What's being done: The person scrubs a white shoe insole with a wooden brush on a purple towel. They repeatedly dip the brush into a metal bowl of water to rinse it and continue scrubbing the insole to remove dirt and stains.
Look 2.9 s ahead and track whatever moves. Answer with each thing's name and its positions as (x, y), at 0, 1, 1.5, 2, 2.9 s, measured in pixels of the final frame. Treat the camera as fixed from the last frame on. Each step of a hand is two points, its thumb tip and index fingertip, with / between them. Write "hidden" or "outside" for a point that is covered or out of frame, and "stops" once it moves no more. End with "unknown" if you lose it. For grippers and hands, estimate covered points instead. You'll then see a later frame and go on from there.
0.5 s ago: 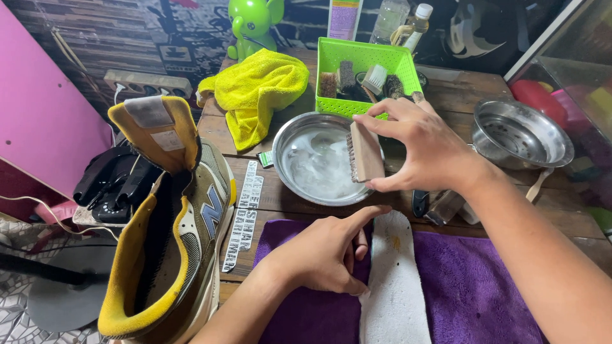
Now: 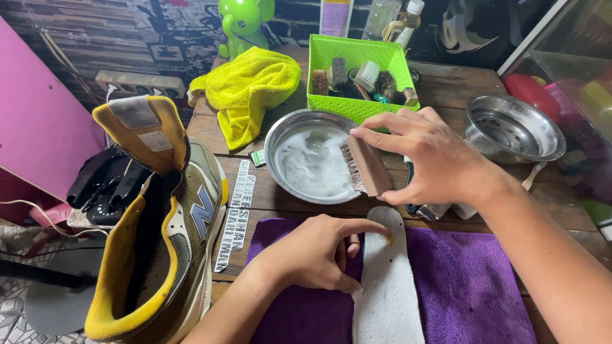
wooden scrub brush: (366, 165) (379, 187) (391, 199) (450, 278) outside
left hand: (352, 292)/(390, 236) (353, 292)/(387, 254) (352, 293)/(386, 256) (354, 288)/(386, 252) (355, 323)/(390, 237)
right hand: (384, 199)/(352, 133) (400, 215)/(351, 162) (414, 225)/(359, 171) (472, 335)/(427, 222) outside

